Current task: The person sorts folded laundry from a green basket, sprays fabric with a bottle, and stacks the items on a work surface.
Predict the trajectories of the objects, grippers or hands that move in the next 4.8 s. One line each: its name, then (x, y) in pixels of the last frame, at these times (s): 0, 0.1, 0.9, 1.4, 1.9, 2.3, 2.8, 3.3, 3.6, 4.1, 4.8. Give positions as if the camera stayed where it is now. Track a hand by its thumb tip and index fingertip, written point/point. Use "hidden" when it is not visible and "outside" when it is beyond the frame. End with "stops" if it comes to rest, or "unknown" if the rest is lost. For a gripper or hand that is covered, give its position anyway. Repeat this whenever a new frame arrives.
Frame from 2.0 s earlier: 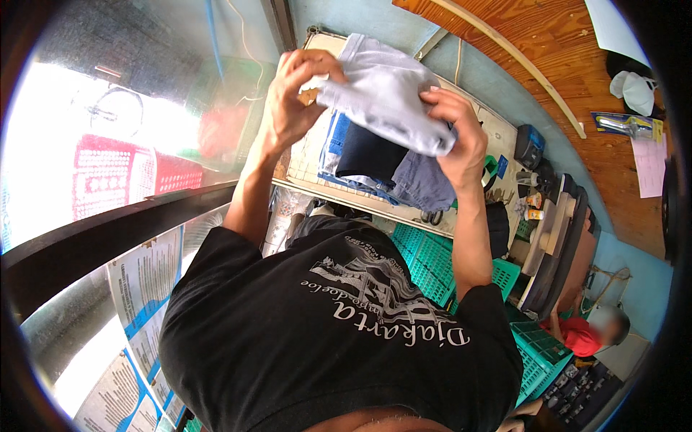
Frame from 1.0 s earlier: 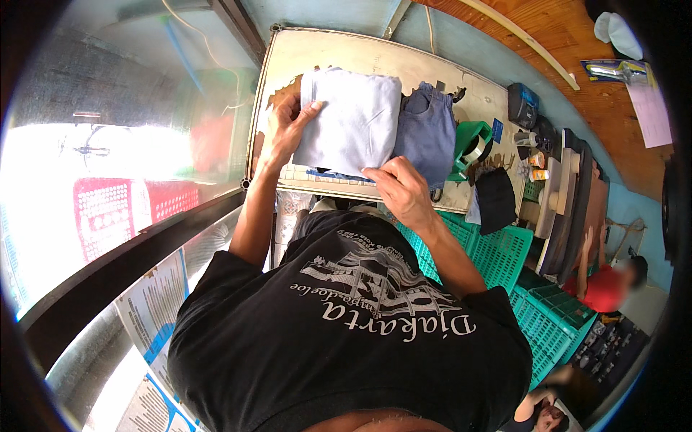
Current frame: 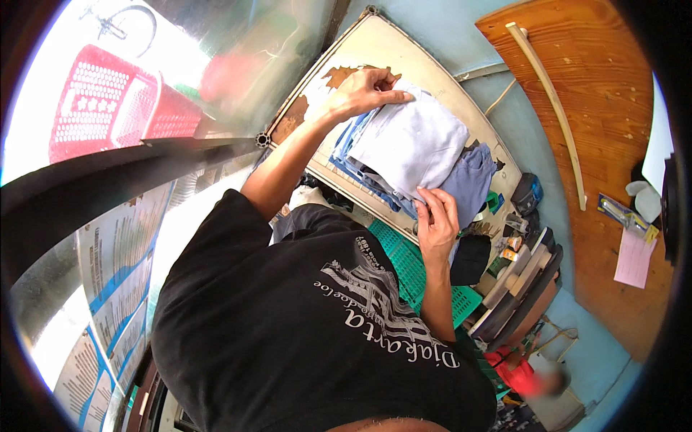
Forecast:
pale lavender folded garment: (411, 143) (414, 140) (409, 141) (409, 141) (409, 141) (409, 141) (421, 155) (415, 141) (411, 141) (429, 139) (429, 139)
blue folded shorts: (471, 181) (471, 181) (471, 181) (471, 181) (470, 184) (475, 183) (471, 183) (468, 177) (467, 175) (476, 183) (450, 185)
left hand: (410, 98)/(393, 92) (411, 97)/(395, 90) (428, 119)/(441, 95) (435, 170)/(454, 144) (439, 161)/(456, 143) (436, 169)/(456, 143) (440, 147)/(461, 131) (382, 141)/(362, 136) (397, 90)/(380, 86) (426, 88)/(422, 72) (478, 165)/(480, 146)
right hand: (420, 205)/(422, 191) (420, 204)/(422, 190) (453, 192)/(469, 183) (441, 166)/(461, 151) (412, 206)/(434, 196) (454, 202)/(458, 198) (431, 200)/(438, 200) (416, 204)/(426, 186) (415, 202)/(424, 184) (435, 207)/(447, 194) (455, 206)/(456, 207)

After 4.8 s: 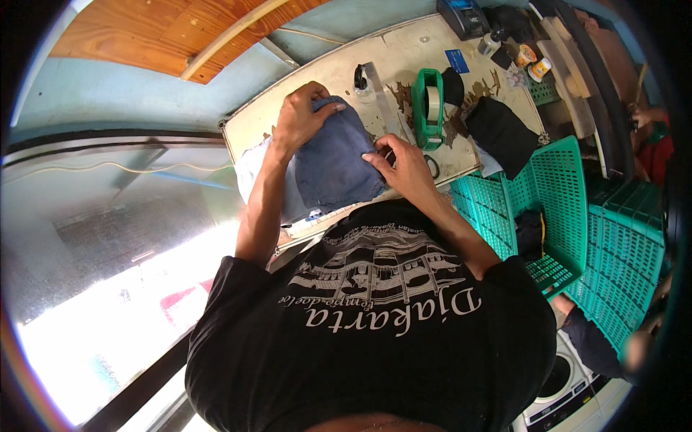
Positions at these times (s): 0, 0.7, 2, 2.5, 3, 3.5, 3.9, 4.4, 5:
clear spray bottle with black trigger: (363, 89) (363, 89) (363, 89) (387, 83) (306, 146) (298, 208) (265, 240) (273, 246) (404, 218)
left hand: (341, 106)/(325, 96) (334, 106)/(321, 91) (362, 139)/(353, 105) (351, 130)/(339, 99) (204, 187)/(203, 180) (210, 202)/(210, 196) (210, 192)/(211, 186) (222, 181)/(221, 175) (307, 141)/(292, 116)
right hand: (366, 157)/(379, 149) (373, 164)/(389, 159) (359, 101)/(380, 59) (379, 61)/(381, 47) (332, 113)/(332, 109) (319, 183)/(323, 174) (299, 214)/(296, 203) (294, 219)/(295, 209) (397, 186)/(394, 179)

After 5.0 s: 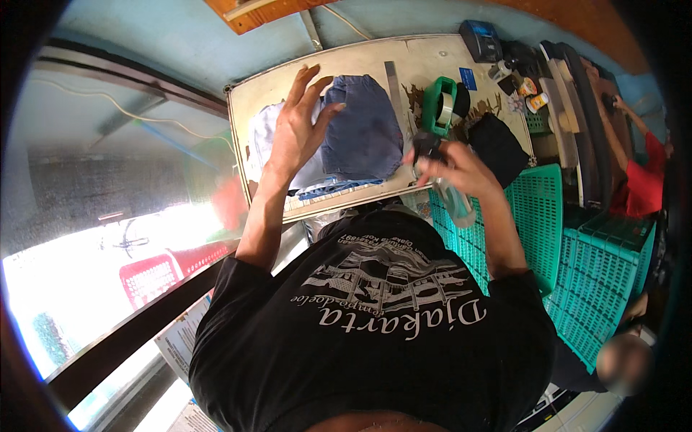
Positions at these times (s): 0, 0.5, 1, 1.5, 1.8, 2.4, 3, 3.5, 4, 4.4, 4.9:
clear spray bottle with black trigger: (444, 179) (456, 171) (359, 148) (412, 115) (410, 70) (404, 74) (384, 74) stops
brown cargo shorts: hidden hidden hidden hidden hidden hidden hidden (482, 236) (482, 236) (482, 236) (456, 239)
left hand: (340, 106)/(332, 78) (373, 119)/(371, 89) (428, 256)/(432, 235) (357, 250)/(362, 228) (361, 241)/(365, 224) (359, 246)/(365, 232) (415, 247)/(422, 235) (469, 241)/(471, 230) (470, 243)/(466, 231) (473, 244)/(469, 239) (441, 252)/(439, 249)
right hand: (422, 162)/(416, 158) (439, 145)/(428, 142) (320, 132)/(322, 135) (392, 99)/(393, 92) (392, 69)/(399, 51) (390, 72)/(404, 57) (420, 245)/(421, 242) (482, 226)/(481, 223) (505, 177)/(503, 176) (476, 220)/(480, 221) (453, 250)/(465, 254)

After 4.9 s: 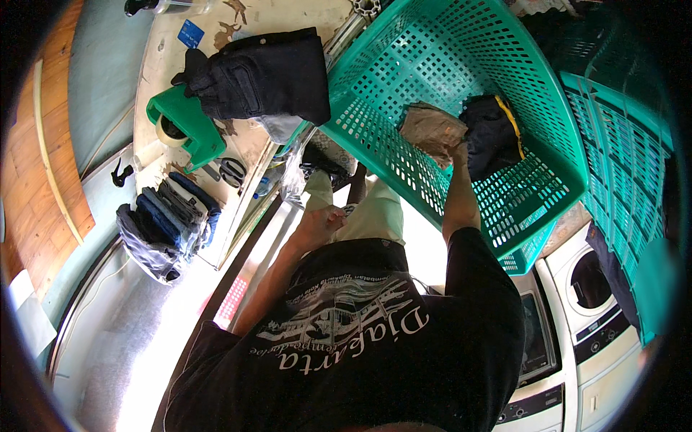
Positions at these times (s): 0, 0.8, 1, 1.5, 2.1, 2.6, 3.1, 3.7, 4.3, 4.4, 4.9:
brown cargo shorts: (432, 132) (426, 123) (441, 156) (167, 355) (132, 302) (130, 320) (125, 317) (126, 304) (133, 284) (135, 280) (130, 287)
left hand: (340, 222)/(342, 215) (331, 213)/(328, 203) (334, 206)/(329, 184) (187, 317)/(177, 248) (140, 275)/(137, 260) (131, 283)/(132, 265) (134, 282)/(137, 265) (133, 280)/(125, 275) (181, 273)/(159, 276) (189, 268)/(166, 268) (164, 270)/(156, 266)
right hand: (441, 144)/(461, 140) (436, 126)/(442, 117) (449, 148)/(455, 123) (195, 347)/(174, 280) (127, 254)/(127, 236) (166, 300)/(130, 291) (122, 279)/(115, 268) (130, 234)/(117, 209) (141, 210)/(140, 182) (142, 209)/(140, 182) (138, 215)/(135, 190)

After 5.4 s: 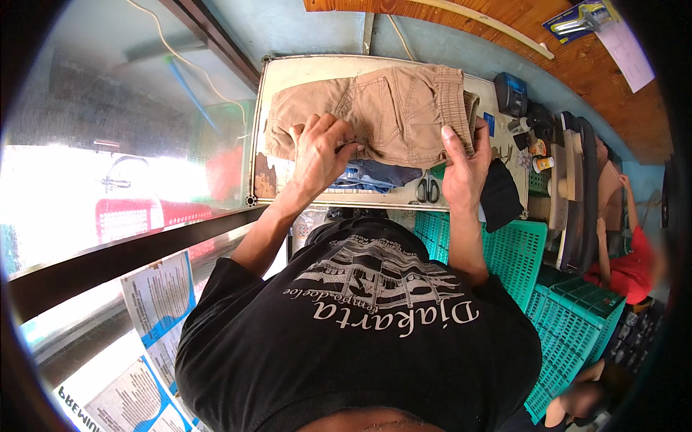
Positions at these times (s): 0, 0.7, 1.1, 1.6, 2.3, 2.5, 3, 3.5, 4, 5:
brown cargo shorts: (373, 117) (315, 114) (309, 118) (309, 118) (311, 122) (309, 123) (341, 98) (377, 110) (368, 147) (340, 176)
left hand: (357, 146)/(351, 137) (325, 147)/(325, 143) (276, 112)/(281, 117) (248, 108)/(276, 106) (258, 109)/(275, 110) (254, 112)/(270, 111) (275, 95)/(292, 87) (347, 101)/(368, 94) (353, 130)/(384, 118) (345, 167)/(374, 161)
right hand: (448, 130)/(460, 116) (332, 111)/(350, 95) (305, 118)/(331, 96) (262, 156)/(276, 118) (339, 118)/(361, 109) (338, 116)/(343, 100) (363, 106)/(367, 56) (342, 155)/(361, 94) (421, 150)/(449, 132) (387, 158)/(401, 150)

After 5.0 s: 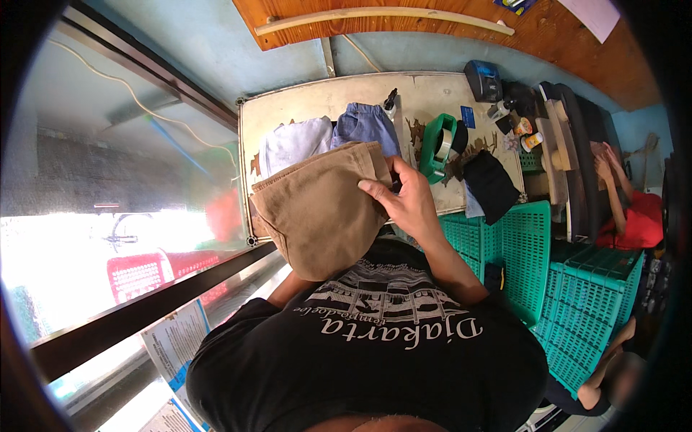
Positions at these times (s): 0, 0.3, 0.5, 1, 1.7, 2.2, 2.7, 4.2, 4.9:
brown cargo shorts: (321, 208) (321, 208) (324, 213) (400, 180) (387, 185) (388, 210) (358, 203) (346, 146) (346, 162)
left hand: (325, 199)/(354, 186) (324, 196)/(354, 184) (321, 198)/(352, 186) (344, 187)/(363, 174) (355, 179)/(328, 136) (334, 203)/(331, 188) (319, 208)/(302, 179) (298, 129)/(289, 136) (289, 133)/(280, 127)
right hand: (360, 184)/(375, 170) (371, 172)/(379, 177) (376, 176)/(383, 158) (450, 177)/(442, 163) (438, 167)/(434, 153) (438, 189)/(430, 173) (395, 202)/(399, 172) (391, 162)/(397, 151) (409, 171)/(403, 150)

